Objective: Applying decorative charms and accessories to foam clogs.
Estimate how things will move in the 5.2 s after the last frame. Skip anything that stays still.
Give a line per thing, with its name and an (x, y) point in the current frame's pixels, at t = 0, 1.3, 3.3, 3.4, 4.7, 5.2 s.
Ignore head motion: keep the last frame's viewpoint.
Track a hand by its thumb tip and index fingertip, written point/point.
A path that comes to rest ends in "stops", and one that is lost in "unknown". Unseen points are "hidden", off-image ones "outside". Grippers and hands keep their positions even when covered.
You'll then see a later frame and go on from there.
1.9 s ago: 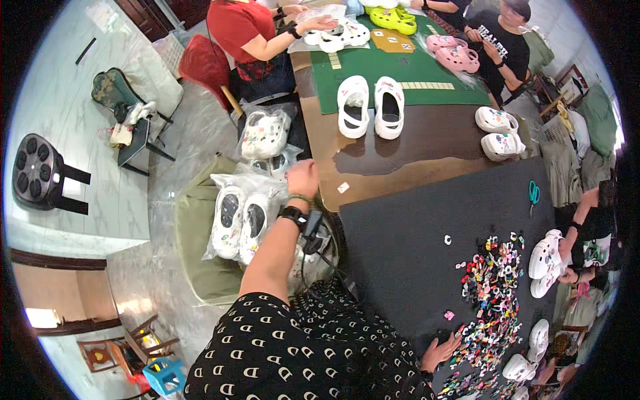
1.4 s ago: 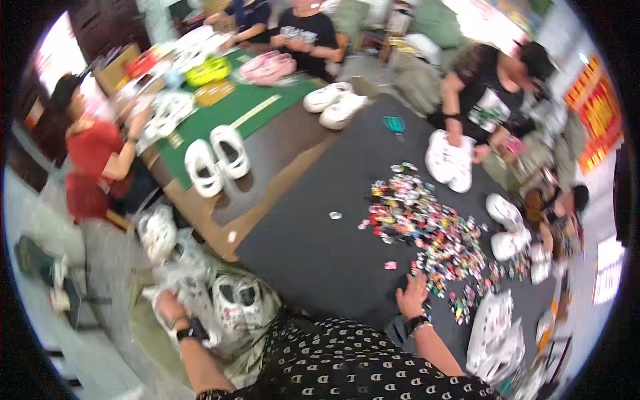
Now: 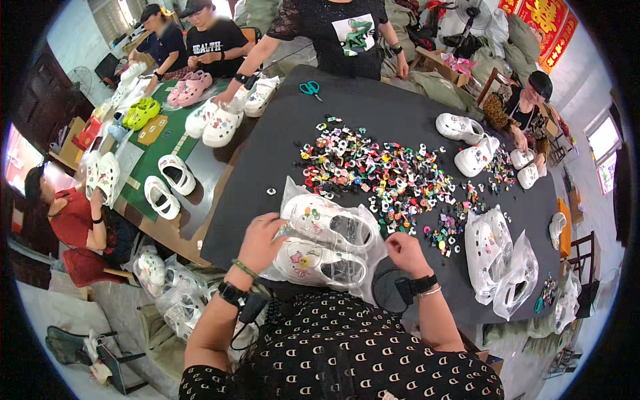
white clog with pink and yellow charms: (318, 266) (317, 262) (280, 237) stops
clear plastic bag: (328, 240) (326, 236) (237, 292) (235, 292) (236, 232) (281, 266)
left hand: (286, 241)/(289, 226) (269, 233)/(275, 241) (225, 308)/(231, 291) (225, 309)/(231, 293) (232, 260)/(227, 244) (281, 274)/(270, 243)
right hand: (389, 246)/(390, 244) (345, 258)/(341, 244) (297, 271)/(269, 234) (300, 272)/(272, 243) (295, 254)/(293, 234) (296, 274)/(281, 253)

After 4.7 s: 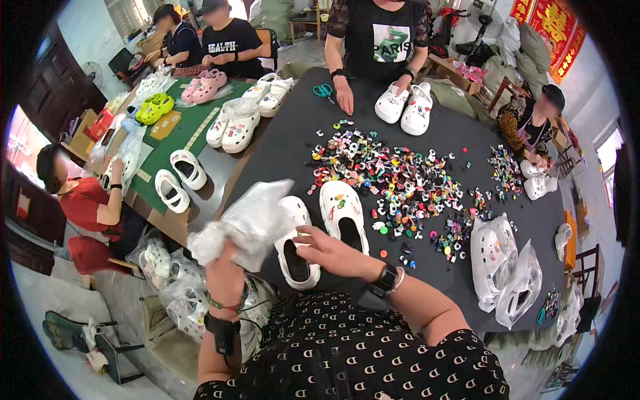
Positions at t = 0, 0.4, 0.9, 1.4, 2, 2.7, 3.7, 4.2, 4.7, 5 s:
white clog with pink and yellow charms: (296, 243) (296, 243) (296, 243) (296, 243) (289, 236) (291, 236) (271, 217) stops
white clog with green and orange charms: (344, 218) (344, 218) (344, 218) (344, 218) (344, 218) (344, 218) (328, 231) (327, 235) (317, 236) (317, 240)
clear plastic bag: (243, 225) (286, 259) (273, 267) (278, 283) (295, 259) (294, 252) (263, 228) stops
left hand: (237, 253)/(234, 238) (286, 269)/(277, 239) (270, 275)/(273, 262) (283, 282)/(282, 268) (287, 261)/(287, 250) (291, 248)/(283, 225) (252, 235)/(253, 192) (311, 253)/(310, 247) (309, 247)/(306, 229) (324, 245)/(310, 242)
right hand: (300, 249)/(299, 230) (300, 269)/(287, 248) (299, 282)/(280, 257) (302, 296)/(288, 287) (303, 260)/(298, 234) (306, 263)/(301, 238) (320, 260)/(335, 245) (381, 221)/(385, 214) (388, 218)/(392, 206) (396, 212)/(401, 207)

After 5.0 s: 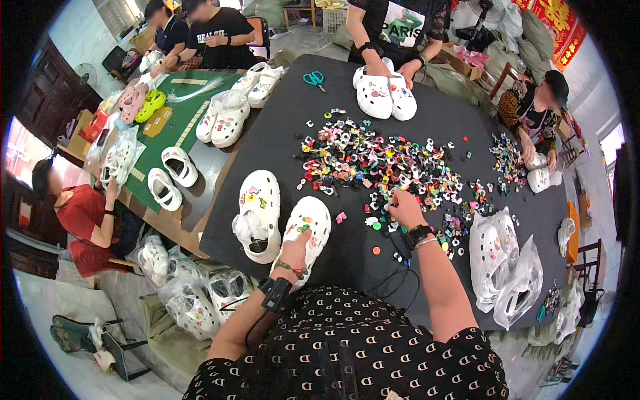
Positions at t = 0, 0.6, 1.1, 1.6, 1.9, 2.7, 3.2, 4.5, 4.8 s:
white clog with pink and yellow charms: (259, 215) (259, 215) (259, 215) (259, 215) (259, 215) (253, 206) (260, 199) (267, 208) (268, 208)
white clog with green and orange charms: (304, 240) (309, 243) (307, 243) (304, 244) (306, 244) (298, 253) stops
clear plastic bag: (250, 229) (250, 229) (250, 229) (250, 229) (250, 229) (239, 217) (245, 213) (253, 212) (253, 210)
small shoe charm: (389, 203) (329, 247) (322, 239) hidden hidden hidden hidden hidden hidden
small shoe charm: hidden hidden hidden hidden hidden hidden (374, 197) (289, 191) (290, 192)
left hand: (314, 241)/(301, 238) (318, 241)/(318, 241) (321, 244)/(319, 244) (323, 252)/(320, 238) (319, 252)/(318, 238) (254, 221)/(252, 220) (268, 206)/(262, 216) (273, 215)/(266, 228) (273, 211)/(266, 225)
right hand: (391, 205)/(396, 200) (331, 250)/(332, 245) (326, 248)/(328, 242) (328, 245)/(322, 218) (327, 245)/(324, 214) (374, 207)/(373, 200) (377, 203)/(377, 201) (293, 200)/(292, 195) (294, 197)/(293, 193)

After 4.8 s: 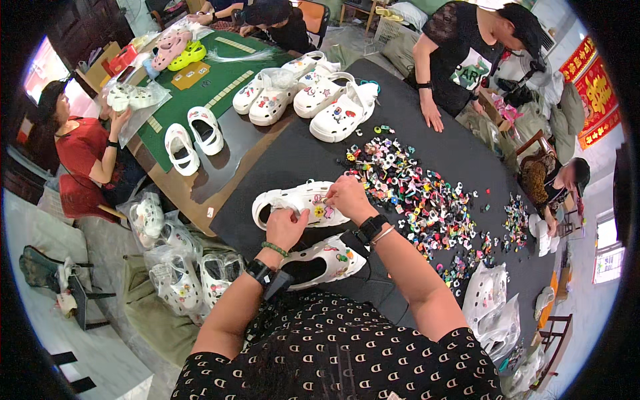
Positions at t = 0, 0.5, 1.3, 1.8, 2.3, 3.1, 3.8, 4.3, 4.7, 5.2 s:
white clog with pink and yellow charms: (298, 205) (297, 208) (300, 206) (298, 205) (303, 199) (306, 214) (169, 110) (158, 126) stops
white clog with green and orange charms: (320, 263) (320, 263) (320, 263) (320, 263) (320, 263) (323, 253) (204, 108) (190, 111) stops
clear plastic bag: (286, 204) (288, 208) (288, 205) (287, 203) (281, 193) (285, 219) (165, 113) hidden hidden hidden
left hand: (308, 212)/(295, 223) (310, 220)/(297, 229) (309, 216)/(295, 226) (309, 214)/(295, 223) (284, 228)/(278, 211) (294, 252)/(287, 243) (176, 129)/(170, 130) (193, 147)/(184, 139) (217, 238)/(212, 232) (199, 289)/(181, 277)
right hand: (330, 203)/(331, 199) (327, 211)/(328, 181) (329, 206)/(330, 184) (316, 204)/(328, 179) (367, 223)/(369, 215) (370, 260)/(379, 247) (370, 265)/(380, 253) (368, 265)/(377, 254) (378, 257)/(385, 246) (383, 255)/(390, 244)

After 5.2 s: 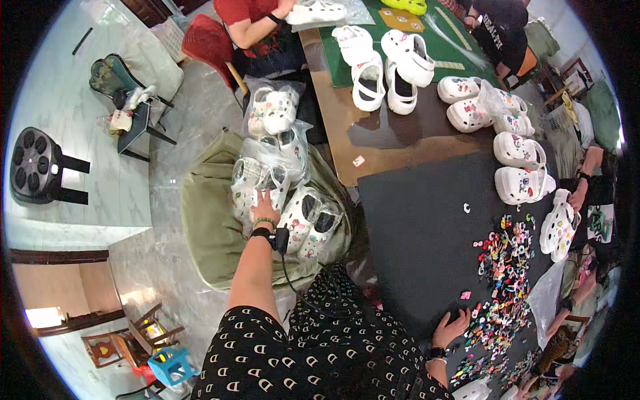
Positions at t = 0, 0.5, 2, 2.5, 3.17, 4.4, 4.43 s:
pair of white clogs with round charms: (259, 190) (262, 190) (502, 274) (474, 274) (473, 266) (468, 296) (467, 293)
clear plastic bag: (259, 184) (263, 183) (499, 285) (473, 287) (470, 282) (366, 148) (366, 143)
left hand: (276, 212)/(268, 188) (278, 207)/(277, 185) (446, 269)/(453, 269) (437, 295)/(439, 299) (439, 282)/(445, 285) (299, 101)/(290, 93) (300, 104)/(284, 90)
right hand: (451, 314)/(463, 310) (450, 319)/(462, 315) (452, 316)/(458, 314) (431, 322)/(435, 314) (447, 276)/(455, 267) (459, 314)/(468, 312) (458, 310)/(467, 307)

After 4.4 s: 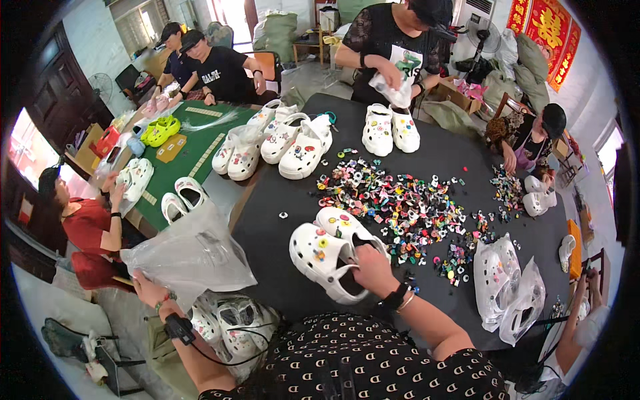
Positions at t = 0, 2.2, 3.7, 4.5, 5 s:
pair of white clogs with round charms: (336, 253) (306, 255) stops
clear plastic bag: (192, 256) (277, 244) (295, 288) (298, 259) (312, 287)
left hand: (145, 271)/(135, 271) (275, 263)/(274, 244) (288, 278)/(303, 260) (293, 281)/(280, 266) (296, 284)/(289, 269)
right hand: (351, 266)/(355, 257) (304, 286)/(284, 270) (309, 303)/(303, 271) (321, 265)/(311, 252) (326, 293)/(319, 288)

